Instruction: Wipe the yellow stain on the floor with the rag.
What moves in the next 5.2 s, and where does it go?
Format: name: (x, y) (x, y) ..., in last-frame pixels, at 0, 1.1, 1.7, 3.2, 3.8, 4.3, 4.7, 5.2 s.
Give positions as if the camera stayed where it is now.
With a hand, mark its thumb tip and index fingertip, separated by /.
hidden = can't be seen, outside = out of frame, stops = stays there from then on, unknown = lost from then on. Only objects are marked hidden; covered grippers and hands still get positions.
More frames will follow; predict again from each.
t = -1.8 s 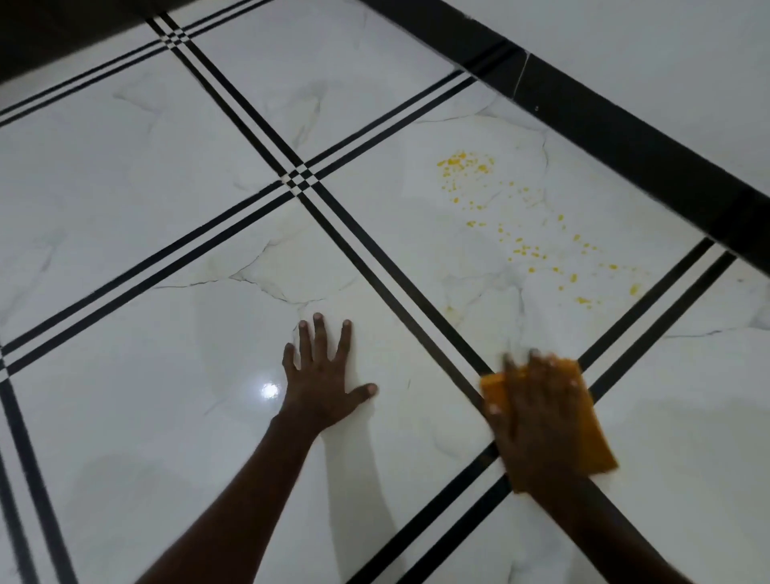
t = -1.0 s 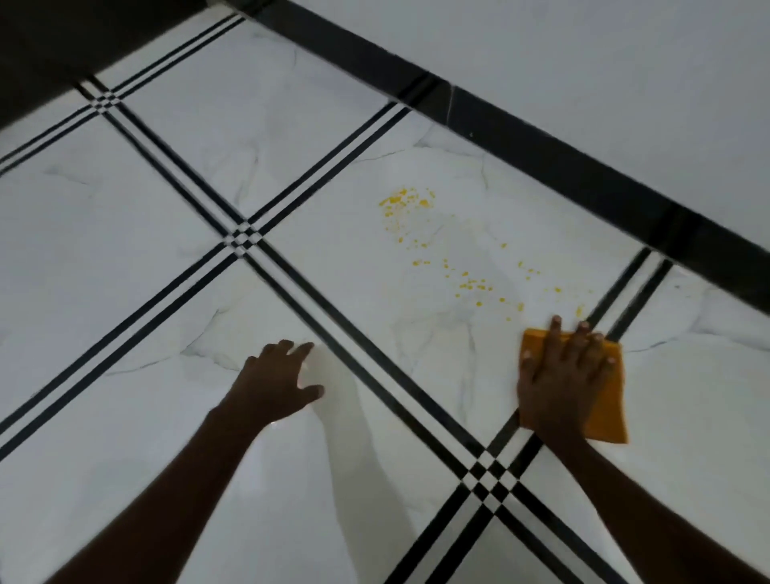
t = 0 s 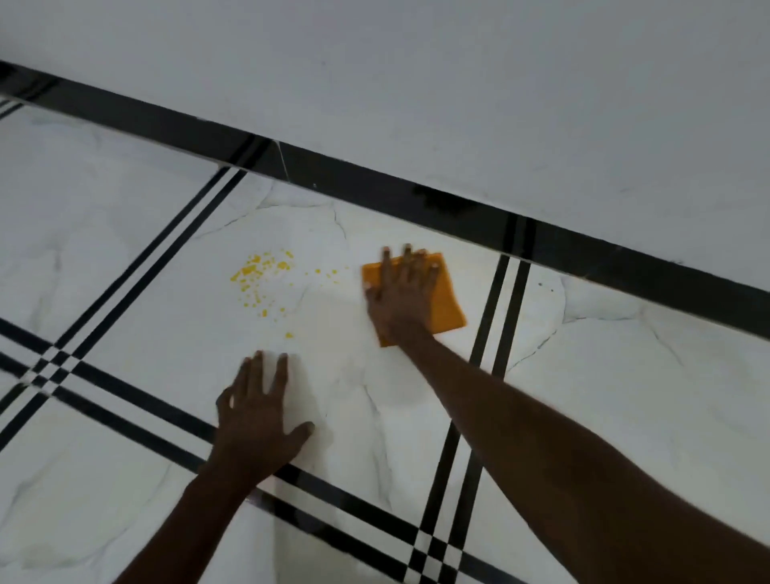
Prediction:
orange rag: (411, 296) (573, 353) (494, 295) (275, 269) (282, 249) (277, 307) (266, 299) (258, 287)
left hand: (312, 434)/(278, 374) (392, 441)/(355, 365) (371, 450)/(353, 376) (216, 390)/(148, 330) (216, 389)/(148, 330) (218, 393)/(151, 330) (219, 392)/(154, 330) (195, 421)/(139, 367)
right hand: (375, 282)/(395, 249) (538, 346)/(579, 326) (462, 301)/(490, 276) (248, 296)/(253, 261) (253, 272)/(263, 242) (257, 336)/(254, 297) (241, 326)/(245, 287) (225, 312)/(239, 278)

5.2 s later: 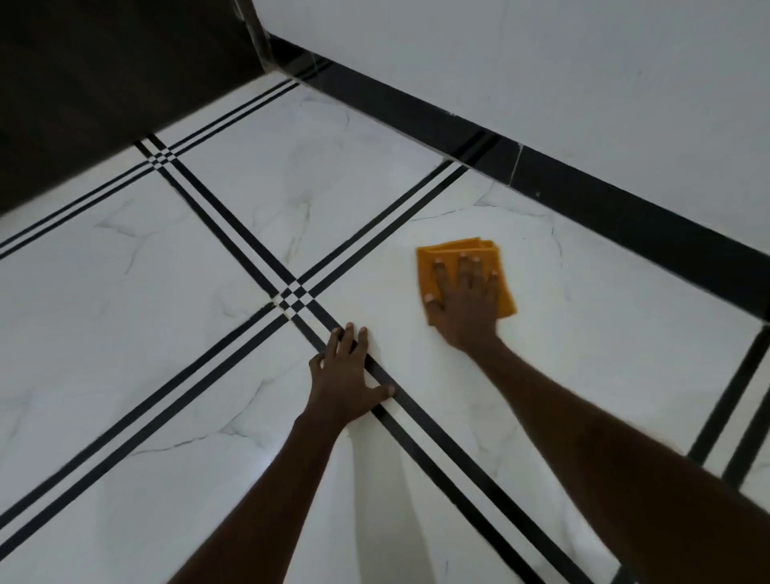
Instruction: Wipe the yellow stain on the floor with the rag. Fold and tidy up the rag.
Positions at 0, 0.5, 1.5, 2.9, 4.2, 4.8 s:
orange rag: (464, 281) (464, 285) (497, 339) (518, 312) hidden hidden
left hand: (394, 384)/(361, 321) (354, 435)/(311, 349) (359, 425)/(313, 348) (445, 325)/(429, 317) unknown
right hand: (431, 296)/(446, 267) (426, 300)/(440, 276) (470, 365)/(474, 325) (528, 265)/(516, 275) unknown

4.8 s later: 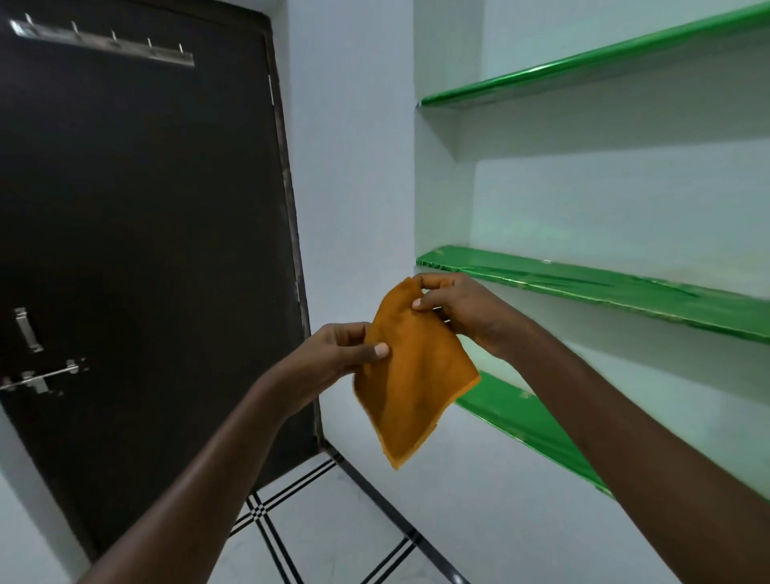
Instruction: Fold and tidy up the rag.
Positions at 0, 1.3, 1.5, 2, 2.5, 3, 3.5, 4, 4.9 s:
orange rag: (411, 367) (356, 395) (355, 366) (390, 392) (393, 404) (416, 400) (427, 350) (412, 335) (376, 304)
left hand: (386, 346)/(393, 338) (294, 299)/(283, 308) (290, 357)/(314, 413) (305, 319)/(348, 343) (336, 303)/(380, 321) (400, 343)/(417, 344) (316, 295)/(321, 293) (289, 261)/(292, 259) (246, 232)/(240, 232)
right hand: (413, 302)/(396, 295) (320, 319)/(341, 317) (345, 312)/(365, 312) (389, 331)/(420, 353) (363, 329)/(382, 326) (407, 326)/(419, 328) (525, 273)/(523, 273) (520, 254)/(525, 252) (514, 242)/(515, 253)

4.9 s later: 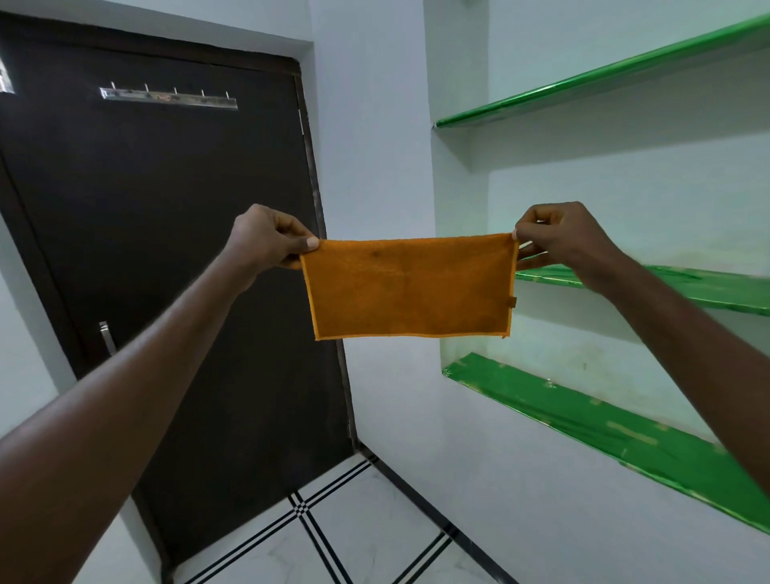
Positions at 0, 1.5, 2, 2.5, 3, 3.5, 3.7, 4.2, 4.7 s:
orange rag: (413, 288) (446, 316) (435, 399) (569, 538) hidden hidden hidden hidden hidden
left hand: (315, 239)/(309, 240) (441, 250)/(440, 256) (398, 333)/(398, 338) (482, 440)/(488, 440) unknown
right hand: (517, 234)/(518, 242) (529, 256)/(508, 282) (446, 368)/(432, 366) (584, 503)/(581, 483) unknown

